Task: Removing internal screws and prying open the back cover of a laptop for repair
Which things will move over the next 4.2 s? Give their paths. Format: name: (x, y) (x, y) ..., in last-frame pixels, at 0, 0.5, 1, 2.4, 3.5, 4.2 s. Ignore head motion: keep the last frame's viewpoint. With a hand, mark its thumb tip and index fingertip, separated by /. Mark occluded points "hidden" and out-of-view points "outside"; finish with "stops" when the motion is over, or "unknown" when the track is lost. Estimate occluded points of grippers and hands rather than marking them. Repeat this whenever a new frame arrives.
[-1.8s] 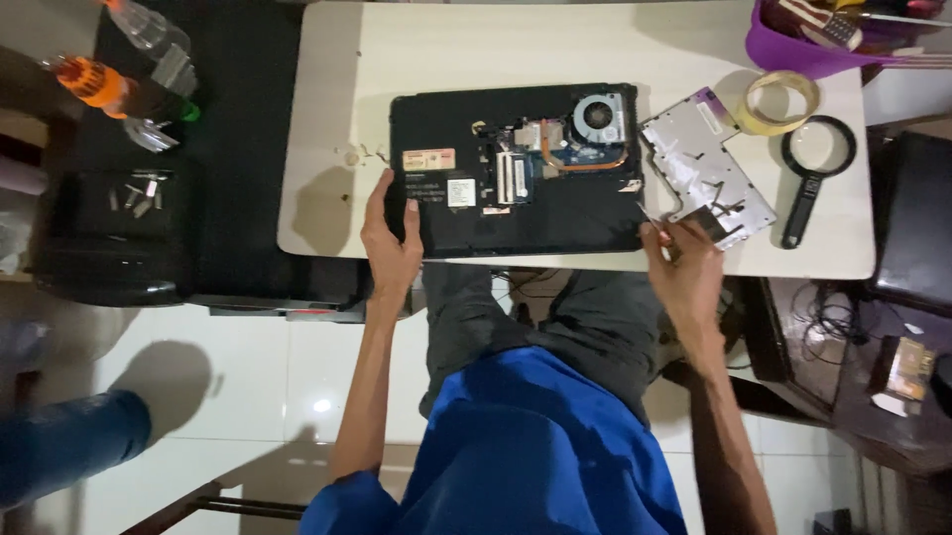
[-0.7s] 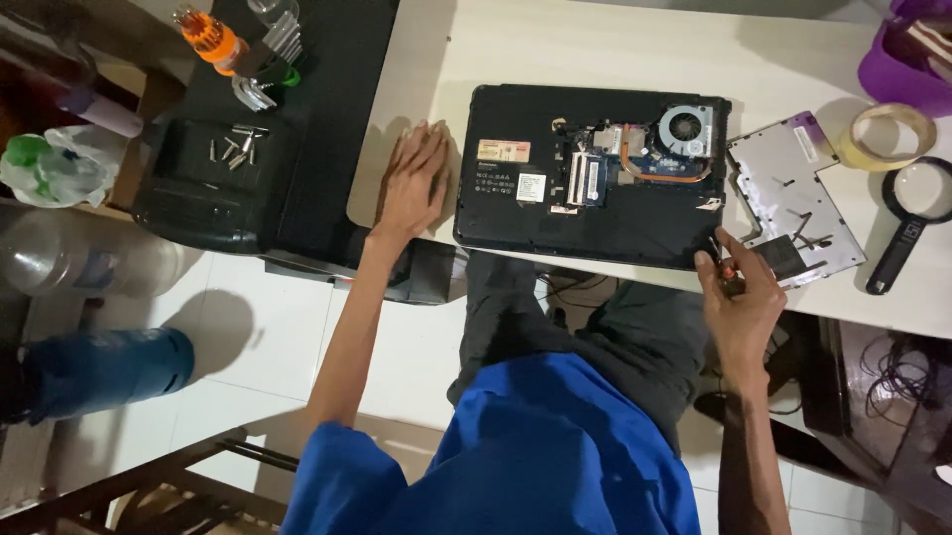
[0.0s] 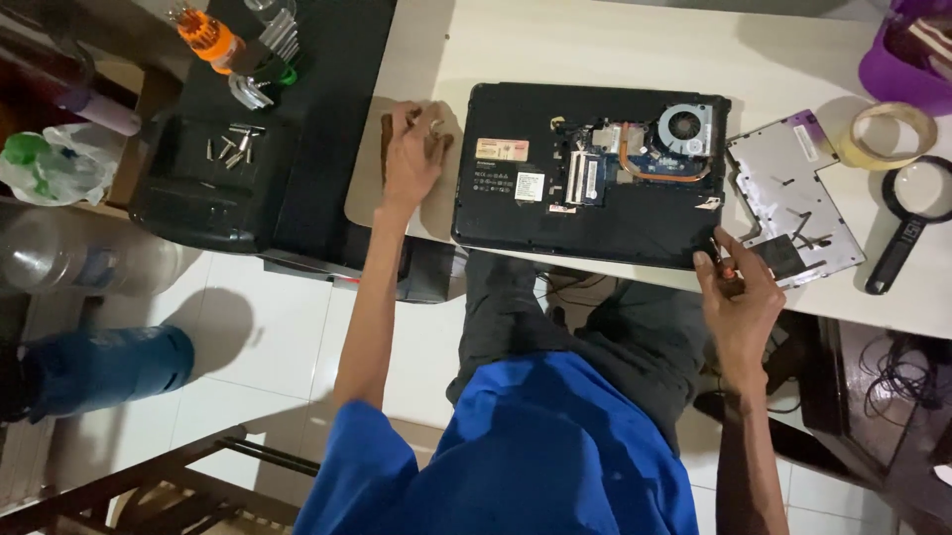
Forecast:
small orange-handled screwdriver: (726, 266) (727, 268) (736, 249) (685, 161) stops
bunch of small beige scraps: (433, 126) hidden hidden (428, 145) (400, 174) hidden
left hand: (446, 135)/(441, 109) (425, 136)/(436, 138) (423, 169)/(436, 143) (442, 142)/(450, 132) (410, 164)/(419, 155) (408, 169)/(411, 159)
right hand: (701, 257)/(718, 232) (702, 255)/(719, 231) (714, 246)/(728, 227) (686, 177)/(687, 143) (686, 172)/(688, 141) (681, 170)/(683, 146)

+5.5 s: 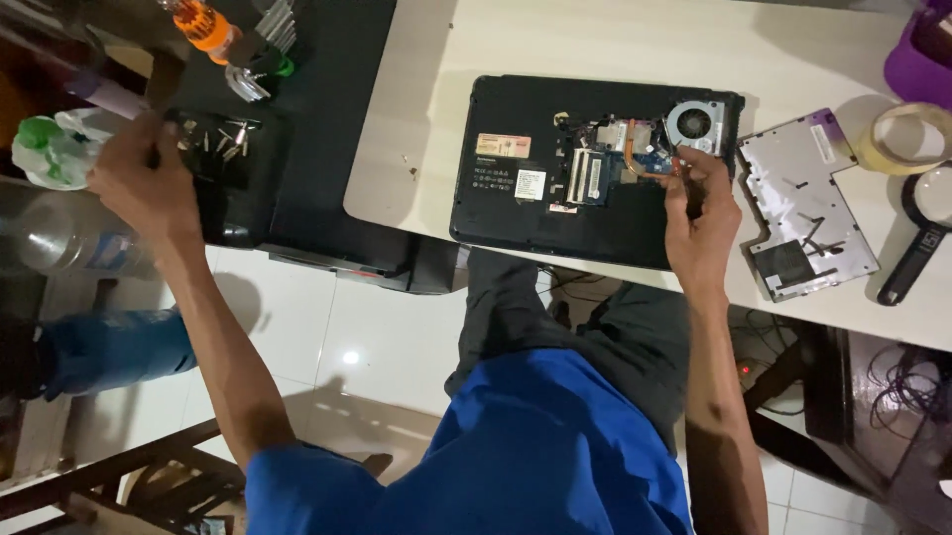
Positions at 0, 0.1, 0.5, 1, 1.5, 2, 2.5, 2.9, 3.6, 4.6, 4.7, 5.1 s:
black laptop with exposed fan: (595, 171) (595, 171) (595, 171) (595, 171) (592, 168) (593, 168) (586, 178) (577, 185) (564, 191) (564, 198) (564, 192) (587, 160)
small orange-handled screwdriver: (678, 168) (677, 168) (691, 174) (695, 173) (713, 174) (720, 178) (716, 282) (661, 284) (674, 237) (610, 295) (616, 282) (685, 198)
left hand: (163, 124)/(168, 121) (144, 123)/(164, 115) (167, 109)/(169, 92) (482, 146)/(478, 113) (526, 129)/(512, 83) (513, 87)/(516, 69) (485, 100)/(493, 86) (458, 118)/(461, 104) (447, 212)/(429, 191) (451, 261)/(431, 255) (459, 263)/(437, 257) (511, 289)/(494, 272)
right hand: (678, 178)/(681, 151) (675, 179)/(680, 151) (686, 173)/(685, 154) (705, 174)/(685, 151) (709, 174)/(703, 154) (715, 178)/(719, 146) (676, 285)/(709, 267) (648, 275)/(698, 248) (639, 236)/(687, 206) (577, 296)/(628, 267) (579, 285)/(628, 251) (646, 223)/(684, 199)

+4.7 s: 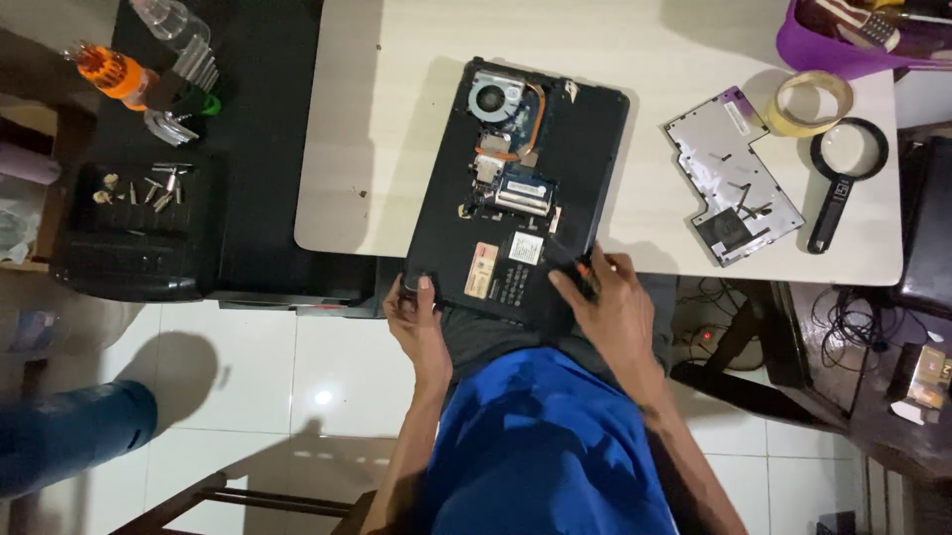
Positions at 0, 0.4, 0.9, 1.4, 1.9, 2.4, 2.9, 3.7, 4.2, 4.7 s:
black laptop with exposed fan: (518, 192) (534, 159) (562, 120) stops
small orange-handled screwdriver: (582, 270) (630, 182) (667, 118) (570, 176) (526, 169) (540, 212) (549, 223) (542, 184) (527, 148) (549, 165)
left hand: (426, 277)/(402, 275) (482, 295)/(462, 280) (542, 291)/(531, 260) (492, 162)/(472, 130) (476, 122)/(459, 99) (464, 125)/(456, 111) (458, 130)/(460, 112) (486, 132)/(454, 109) stops
right hand: (547, 279)/(587, 240) (599, 211)/(628, 184) (630, 143)/(658, 124) (565, 183)/(565, 175) (524, 167)/(512, 147) (539, 213)/(527, 197) (548, 220)/(539, 210) (542, 181)/(533, 164) (532, 151)/(525, 139) (540, 171)/(539, 157)

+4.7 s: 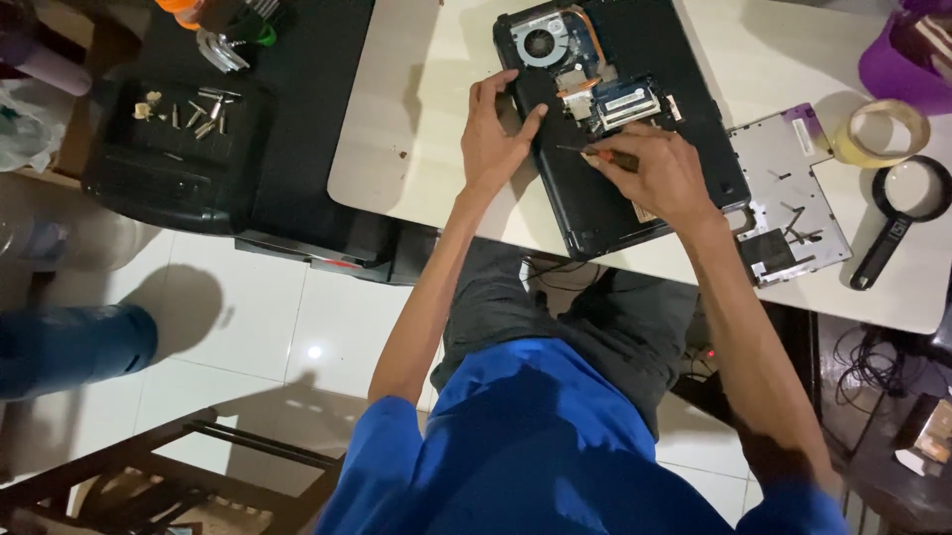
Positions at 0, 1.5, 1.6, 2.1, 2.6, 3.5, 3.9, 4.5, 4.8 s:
small orange-handled screwdriver: (601, 155) (639, 153) (639, 152) (639, 154) (636, 151) (637, 152) (644, 152) (681, 276) (662, 268)
left hand: (541, 106)/(517, 75) (544, 178)/(575, 149) (547, 191)/(574, 162) (557, 217)/(565, 183) (552, 161)/(549, 115) (569, 195)/(576, 144) (518, 88)/(525, 50) (521, 41)/(508, 8) (515, 46)/(504, 10)
right hand: (591, 160)/(592, 145) (625, 151)/(629, 146) (626, 149)/(630, 147) (626, 148)/(631, 146) (624, 147)/(628, 148) (625, 151)/(628, 148) (631, 148)/(655, 184) (654, 264)/(656, 270) (632, 254)/(674, 233)

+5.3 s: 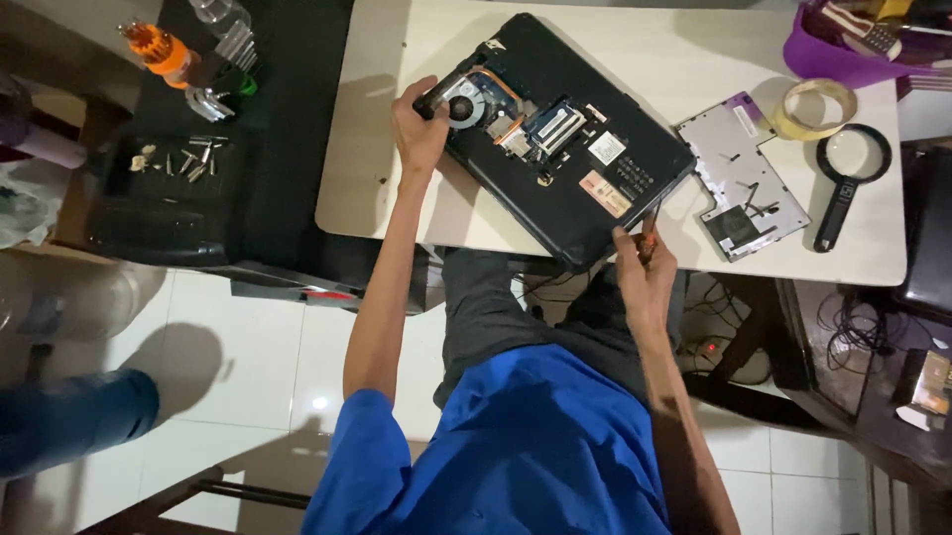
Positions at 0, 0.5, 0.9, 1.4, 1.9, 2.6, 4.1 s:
small orange-handled screwdriver: (649, 241) (675, 182) (686, 144) (600, 148) (624, 177) (641, 204) (682, 180)
left hand: (440, 104)/(437, 79) (419, 148)/(415, 127) (433, 183)/(424, 165) (457, 170)/(450, 145) (517, 207)/(499, 161) (519, 209)/(515, 166) (510, 204)/(474, 150)
right hand: (617, 231)/(637, 256) (637, 175)/(639, 188) (648, 142)/(657, 141) (573, 174)/(587, 153) (586, 211)/(614, 174) (613, 218)/(612, 177) (649, 186)/(660, 192)

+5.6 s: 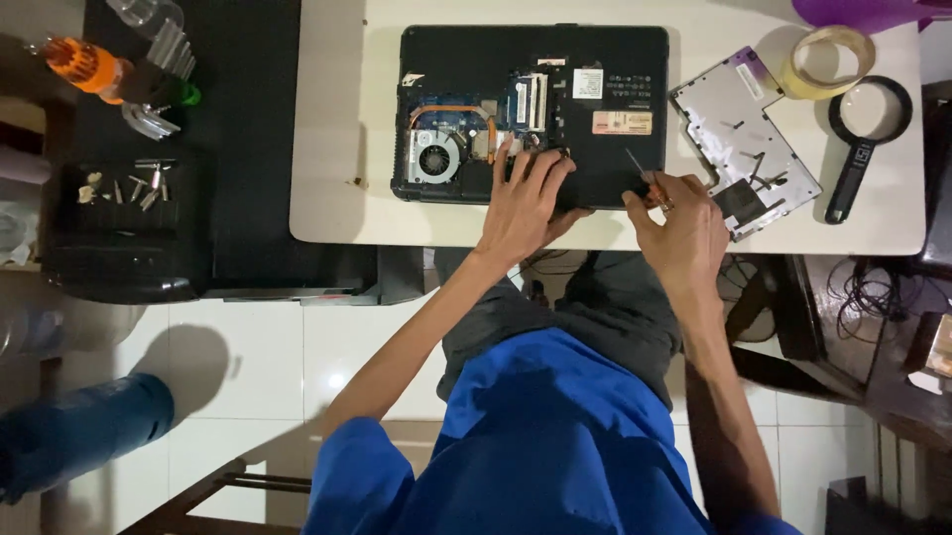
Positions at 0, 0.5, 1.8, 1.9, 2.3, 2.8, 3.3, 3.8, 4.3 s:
small orange-handled screwdriver: (652, 189) (651, 187) (659, 186) (653, 186) (659, 184) (665, 187) (668, 186) (673, 184) (686, 146)
left hand: (586, 203)/(574, 163) (580, 200)/(568, 165) (580, 198)/(574, 163) (587, 209)/(575, 165) (582, 206)/(579, 163) (587, 205)/(577, 164) (591, 209)/(580, 160) (564, 209)/(546, 168) (564, 209)/(538, 167)
right hand: (630, 198)/(649, 182) (617, 201)/(647, 182) (619, 198)/(649, 182) (620, 199)/(648, 183) (632, 194)/(650, 184) (631, 188)/(651, 177) (635, 196)/(651, 178) (649, 199)/(657, 175) (650, 174)/(664, 151)

